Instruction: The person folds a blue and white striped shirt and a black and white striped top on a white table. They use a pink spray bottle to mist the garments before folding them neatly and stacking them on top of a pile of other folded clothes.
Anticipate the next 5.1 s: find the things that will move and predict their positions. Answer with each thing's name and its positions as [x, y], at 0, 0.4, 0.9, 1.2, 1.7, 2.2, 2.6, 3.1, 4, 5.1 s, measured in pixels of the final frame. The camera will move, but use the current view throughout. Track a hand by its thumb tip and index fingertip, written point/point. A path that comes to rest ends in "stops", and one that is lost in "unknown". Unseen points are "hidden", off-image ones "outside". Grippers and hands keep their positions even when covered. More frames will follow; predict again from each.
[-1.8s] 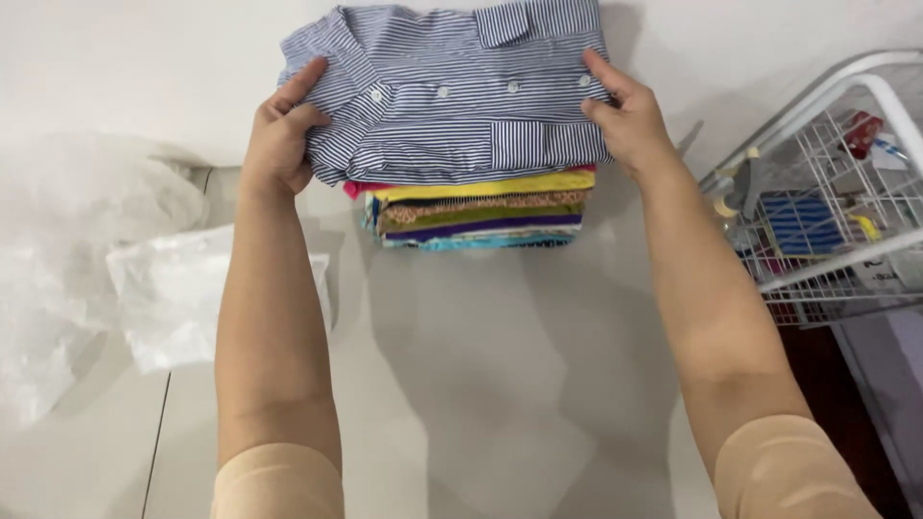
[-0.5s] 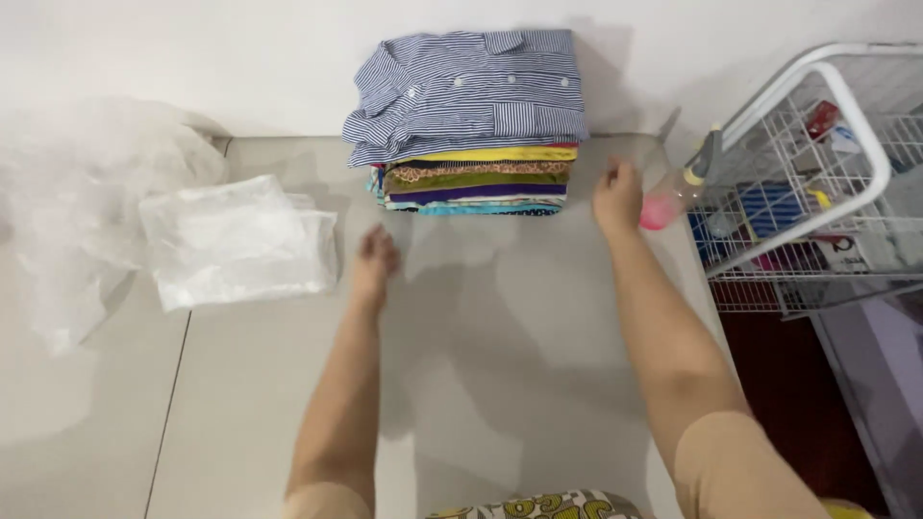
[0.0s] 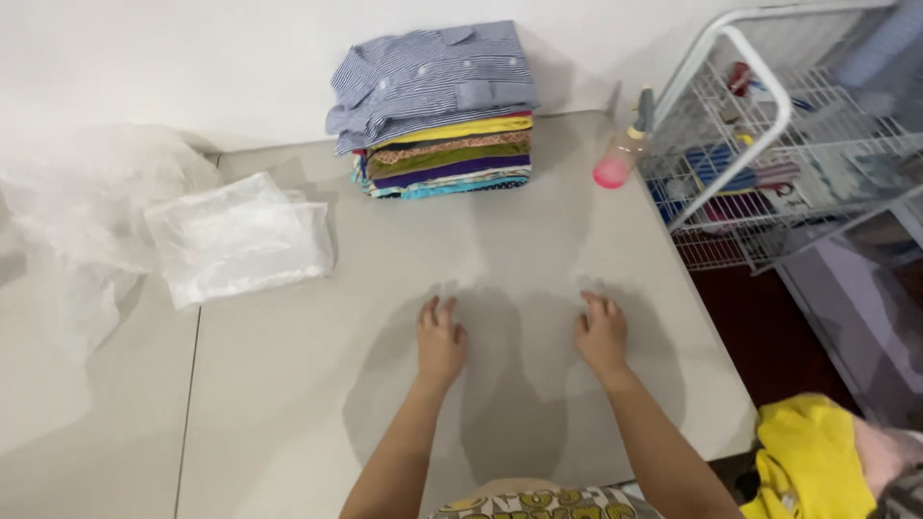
black and white striped top: hidden outside outside outside outside outside outside [794, 371] [543, 348] [503, 318]
left hand: [460, 327]/[454, 298] [539, 356]/[541, 328] [673, 388]/[684, 361] [790, 436]/[815, 408] [873, 508]/[903, 457] [847, 464]/[870, 452] [880, 415]/[919, 393] [606, 244]/[603, 235] [377, 318]/[368, 309] [394, 333]/[356, 322]
right hand: [584, 315]/[585, 293] [623, 375]/[631, 346] [751, 416]/[783, 383] [891, 487]/outside outside outside outside outside [749, 280]/[746, 270] [622, 153]/[667, 121]

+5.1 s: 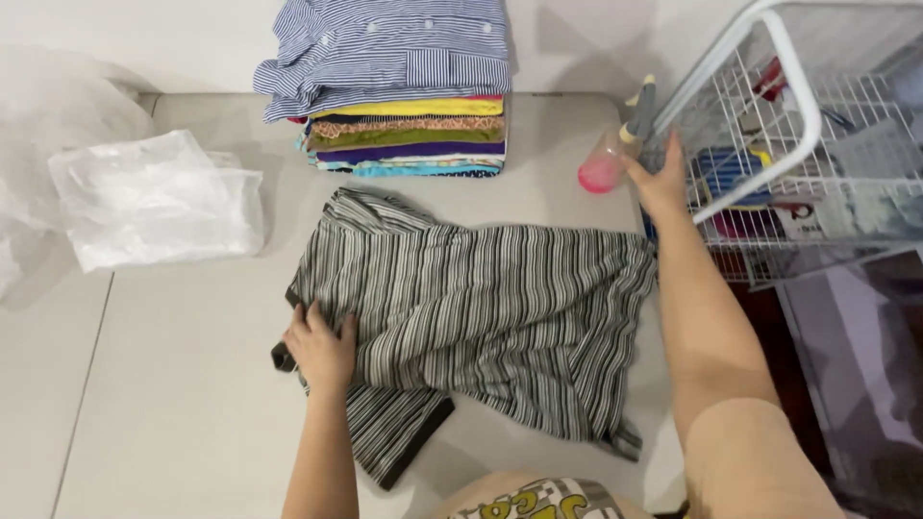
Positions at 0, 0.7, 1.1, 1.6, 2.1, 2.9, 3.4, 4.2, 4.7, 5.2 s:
black and white striped top: [469, 317] [464, 319] [492, 324] [482, 322] [481, 309] [467, 328] [470, 321] [470, 321] [458, 341] [471, 335]
pink spray bottle: [614, 150] [564, 222] [484, 361] [529, 386] [534, 412] [559, 436] [638, 449] [598, 408] [640, 369] [605, 309]
left hand: [352, 319]/[313, 303] [336, 329]/[305, 333] [349, 322]/[348, 324] [353, 313]/[353, 301] [362, 362]/[351, 342] [323, 310]/[309, 284] [317, 317]/[302, 295] [313, 332]/[314, 323] [301, 355]/[268, 354] [363, 277]/[324, 258]
right hand: [621, 159]/[676, 129] [547, 191]/[569, 193] [449, 334]/[448, 313] [491, 348]/[506, 329] [493, 381]/[504, 354] [520, 395]/[530, 370] [596, 401]/[615, 387] [564, 368]/[575, 344] [601, 312]/[629, 303] [584, 281]/[594, 272]

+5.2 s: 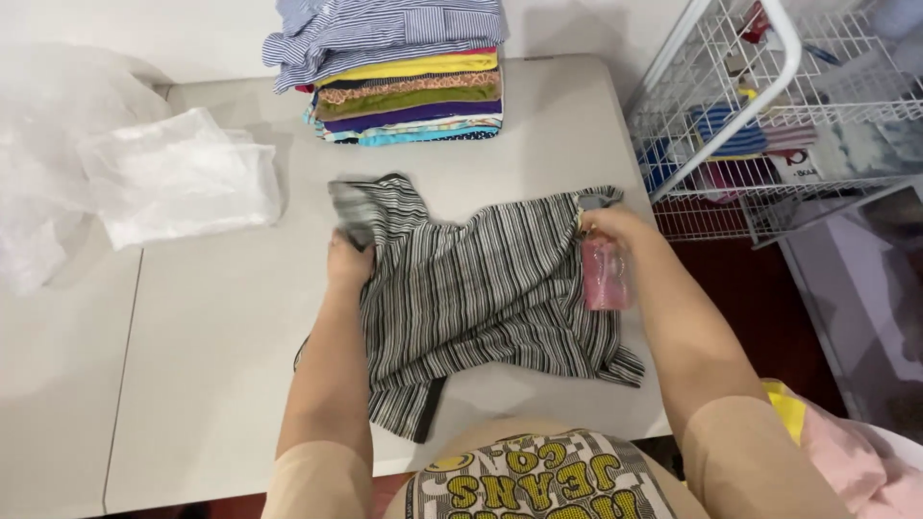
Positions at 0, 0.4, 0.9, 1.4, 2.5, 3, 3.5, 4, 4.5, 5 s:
black and white striped top: [476, 296] [466, 258] [435, 96] [475, 235] [478, 242] [469, 248] [474, 249] [471, 250] [472, 249] [463, 253]
pink spray bottle: [603, 259] [648, 191] [737, 173] [685, 347] [476, 373] [501, 319] [565, 340] [627, 316] [605, 347] [586, 259]
left hand: [370, 246]/[332, 231] [284, 153]/[284, 152] [107, 128]/[61, 92] [312, 378]/[328, 362] [406, 359]/[399, 334] [414, 356]/[396, 341] [417, 355]/[395, 338] [415, 355]/[393, 340] [421, 350]/[388, 343] [475, 347]/[443, 312]
right hand: [581, 234]/[591, 228] [654, 145]/[655, 144] [818, 114]/[794, 112] [671, 310]/[672, 313] [429, 350]/[432, 330] [477, 281]/[479, 278] [529, 309]/[545, 301] [604, 271]/[627, 263] [568, 309]/[598, 298] [600, 218]/[613, 215]

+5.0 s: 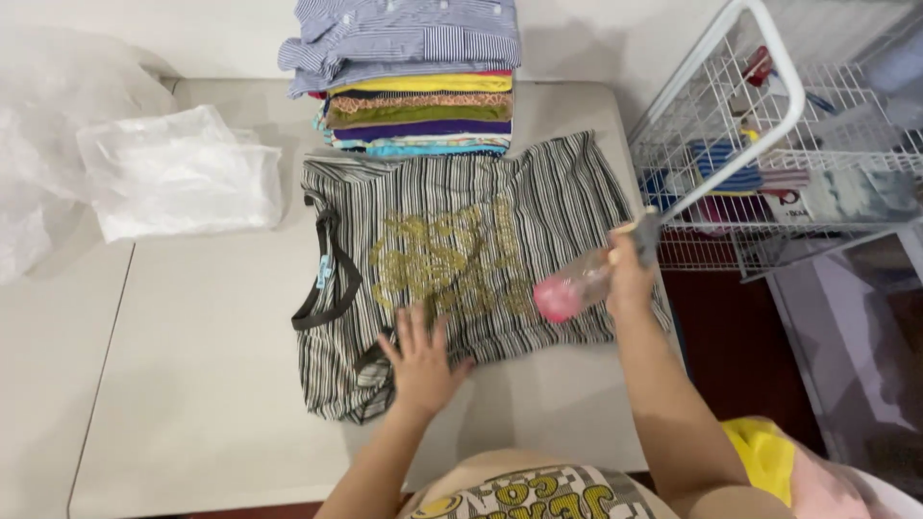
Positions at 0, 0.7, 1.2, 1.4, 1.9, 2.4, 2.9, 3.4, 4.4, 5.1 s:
black and white striped top: [476, 262] [476, 262] [476, 262] [476, 262] [473, 275] [478, 317] [476, 307] [466, 316] [466, 272] [472, 213]
pink spray bottle: [591, 277] [559, 86] [533, 102] stops
left hand: [474, 357]/[443, 320] [492, 354]/[496, 317] [430, 306]/[431, 287] [376, 292]/[350, 265] [352, 315]/[319, 306] [265, 330]/[258, 341] [305, 286]/[289, 285] [296, 295]/[284, 315] [240, 212]/[233, 204] [253, 301]/[258, 292]
right hand: [607, 237]/[620, 235] [550, 82]/[590, 50] [546, 122]/[591, 101] [577, 192]/[613, 182] [612, 276]/[638, 273] [636, 307]/[667, 297] [623, 273]/[651, 279] [611, 285]/[650, 290] [687, 179]/[690, 178] [670, 248]/[679, 236]

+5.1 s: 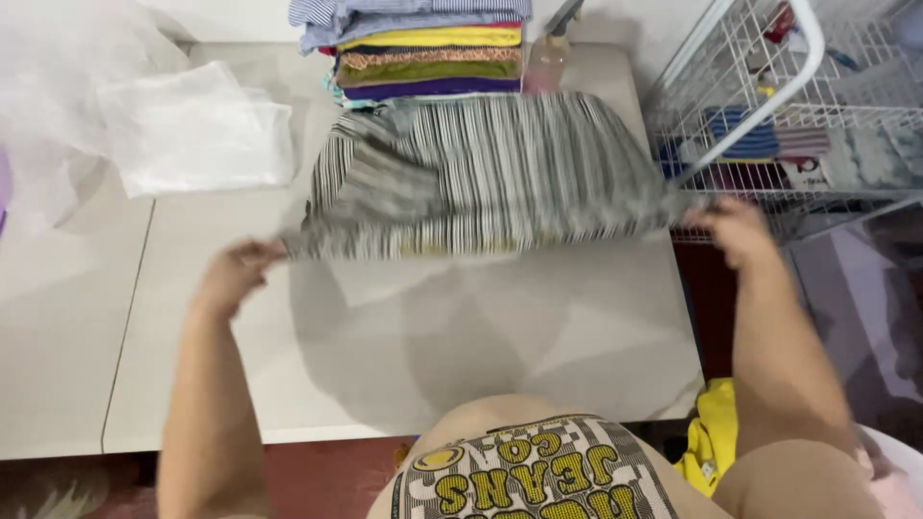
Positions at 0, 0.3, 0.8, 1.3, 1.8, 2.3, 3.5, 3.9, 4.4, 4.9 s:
black and white striped top: [483, 180] [484, 223] [491, 254] [498, 256] [502, 259] [504, 255] [503, 265] [494, 253] [498, 290] [498, 285]
left hand: [268, 267]/[272, 258] [313, 307]/[297, 309] [310, 350]/[289, 348] [363, 248]/[359, 233] [383, 226]/[370, 201] [376, 251]/[375, 238] [362, 171]/[343, 183] [330, 163]/[324, 152] [327, 312]/[322, 298] [324, 287]/[314, 281]
right hand: [686, 218]/[696, 205] [655, 278]/[676, 264] [678, 325]/[699, 300] [544, 268]/[548, 243] [448, 265]/[444, 248] [460, 265]/[455, 249] [620, 186]/[615, 156] [648, 188]/[650, 175] [689, 280]/[684, 267] [675, 286]/[675, 275]

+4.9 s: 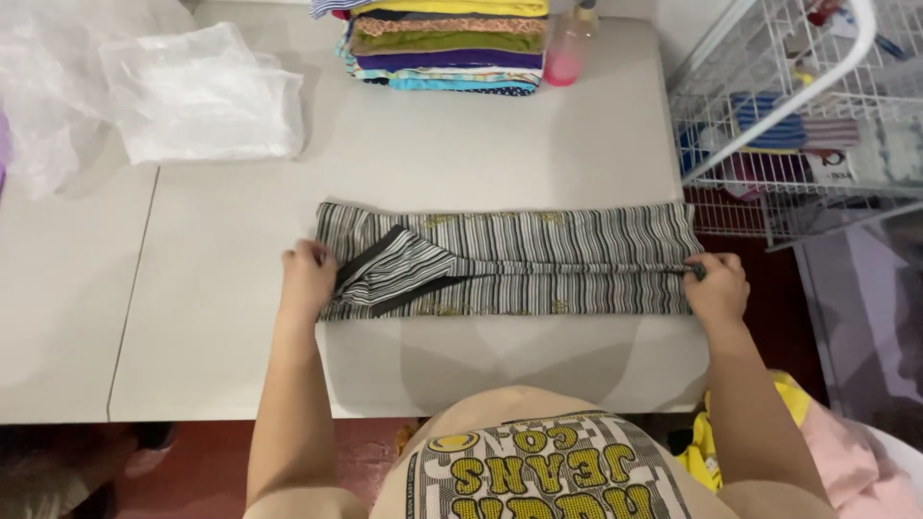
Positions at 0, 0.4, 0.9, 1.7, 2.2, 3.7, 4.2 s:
left hand: [330, 258]/[321, 251] [336, 209]/[299, 204] [306, 212]/[305, 203] [379, 282]/[359, 255] [350, 313]/[346, 292] [410, 261]/[408, 233] [465, 279]/[457, 241]
right hand: [688, 274]/[689, 263] [702, 250]/[698, 239] [684, 217]/[696, 224] [476, 241]/[469, 209] [437, 264]/[429, 252] [651, 238]/[690, 222] [671, 248]/[693, 256]

